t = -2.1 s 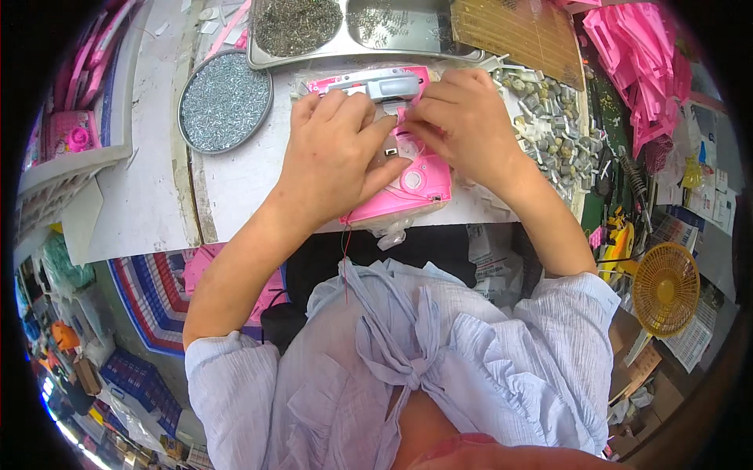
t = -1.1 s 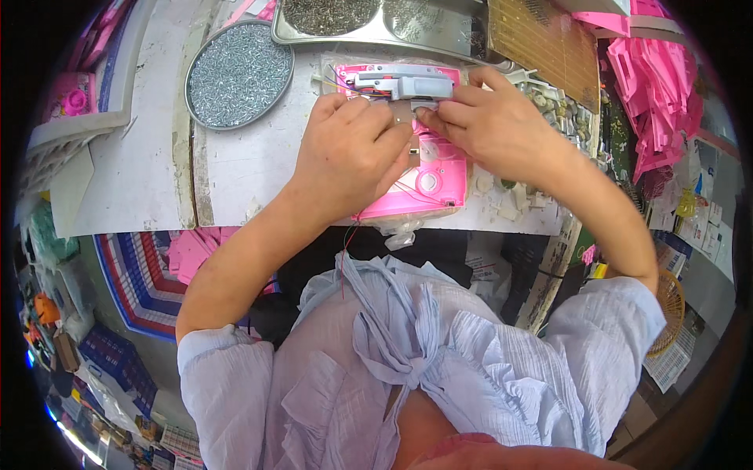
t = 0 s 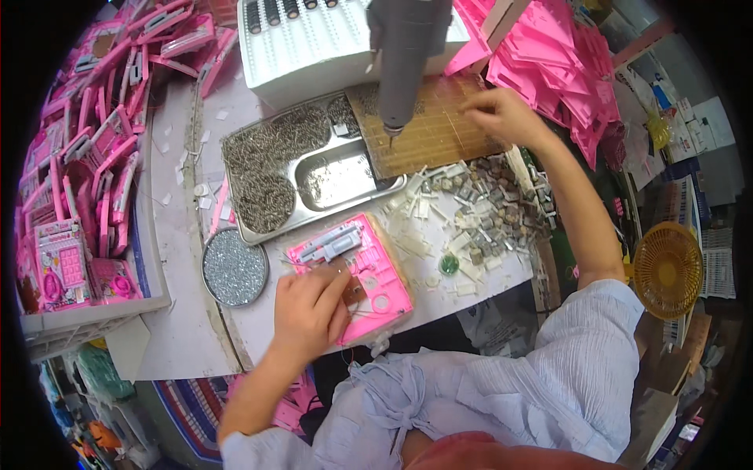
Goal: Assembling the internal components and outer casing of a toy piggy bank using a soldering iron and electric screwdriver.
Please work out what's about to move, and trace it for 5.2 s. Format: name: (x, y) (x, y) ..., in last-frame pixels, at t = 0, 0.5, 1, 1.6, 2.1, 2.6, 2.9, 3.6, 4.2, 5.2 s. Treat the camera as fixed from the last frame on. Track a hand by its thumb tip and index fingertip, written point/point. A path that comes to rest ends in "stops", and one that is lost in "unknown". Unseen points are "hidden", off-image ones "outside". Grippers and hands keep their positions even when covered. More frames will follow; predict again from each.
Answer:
small round black speaker: hidden hidden (401, 124) (380, 299) stops
white plastic latch with stem: hidden hidden hidden hidden hidden hidden (452, 206) (411, 254) (377, 236) (360, 178)
small metal springs: hidden hidden hidden hidden hidden hidden hidden (314, 220) (335, 216) (328, 182)
left hand: (344, 298)/(346, 275) (342, 320)/(344, 303) (343, 313)/(344, 294) (356, 292)/(351, 284) (348, 304)/(347, 298) (354, 298)/(352, 291) (339, 180)/(328, 177) (314, 225)/(309, 216) (337, 224)/(328, 211) (318, 177)/(329, 185)
right hand: (468, 115)/(464, 110) outside (416, 112)/(408, 95) (399, 297)/(393, 292) (394, 306)/(384, 300) (423, 223)/(413, 217) (449, 208)/(447, 193) (423, 261)/(417, 236) (339, 214)/(344, 233) (342, 178)/(339, 166)

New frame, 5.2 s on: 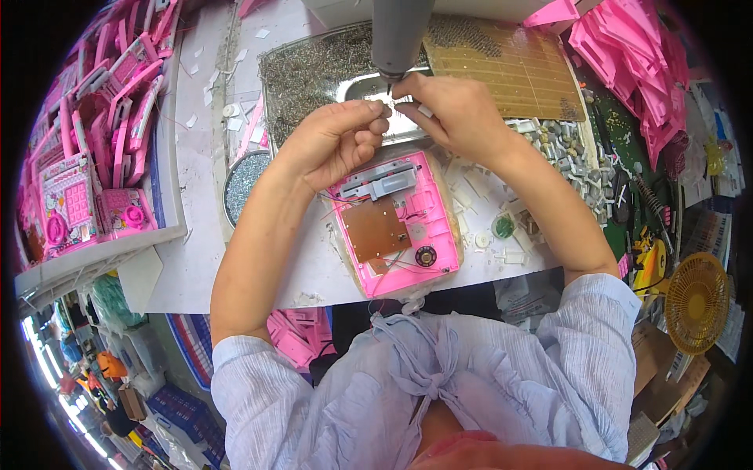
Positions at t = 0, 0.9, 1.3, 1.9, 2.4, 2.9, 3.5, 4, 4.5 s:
white plastic latch with stem: (424, 112) (433, 106) (429, 119) (422, 147) (426, 138) (426, 121) (422, 123) (420, 117) (478, 205)
small metal springs: (386, 110) (387, 113) (374, 109) (384, 128) (396, 120) (382, 101) hidden hidden hidden
left hand: (374, 103)/(386, 114) (379, 101)/(387, 121) (385, 115)/(388, 104) (387, 141)/(394, 104) (389, 129)/(383, 111) (368, 102)/(384, 88) (376, 93)/(369, 115) (378, 97)/(361, 111) (428, 233)/(414, 224)
right hand: (403, 108)/(401, 94) (409, 102)/(419, 87) (407, 91)/(418, 117) (390, 129)/(401, 135) (403, 111)/(405, 132) (411, 110)/(403, 99) (404, 117)/(402, 104) (408, 109)/(397, 96) (431, 201)/(435, 188)

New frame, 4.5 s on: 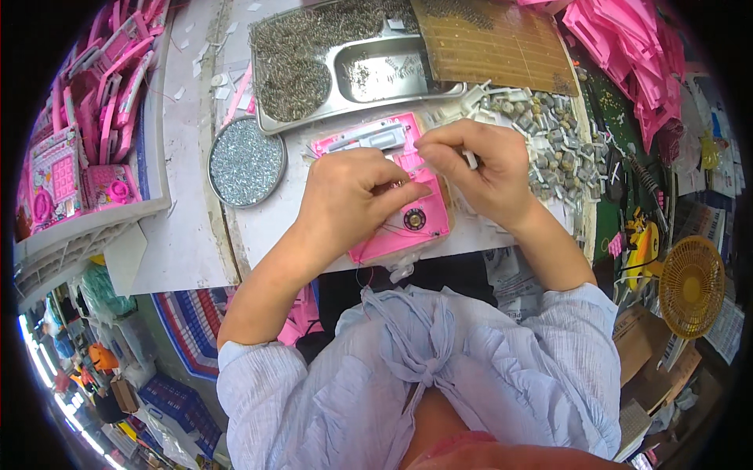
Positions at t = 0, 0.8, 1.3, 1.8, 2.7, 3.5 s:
white plastic latch with stem: (469, 159) (488, 231) (475, 202) (412, 192) (412, 190) hidden
small silver cylindrical solenoid: hidden hidden hidden hidden (548, 161) (504, 180)
left hand: (417, 192)/(402, 183) (419, 206)/(413, 184) (415, 172)/(403, 167) (381, 186)/(379, 184) (395, 216)/(403, 203) (486, 195)/(473, 188)
right hand: (420, 154)/(424, 142) (488, 252)/(481, 219) (480, 222)/(480, 197) (436, 197)/(423, 181) (547, 163)/(545, 156) (506, 194)/(509, 166)

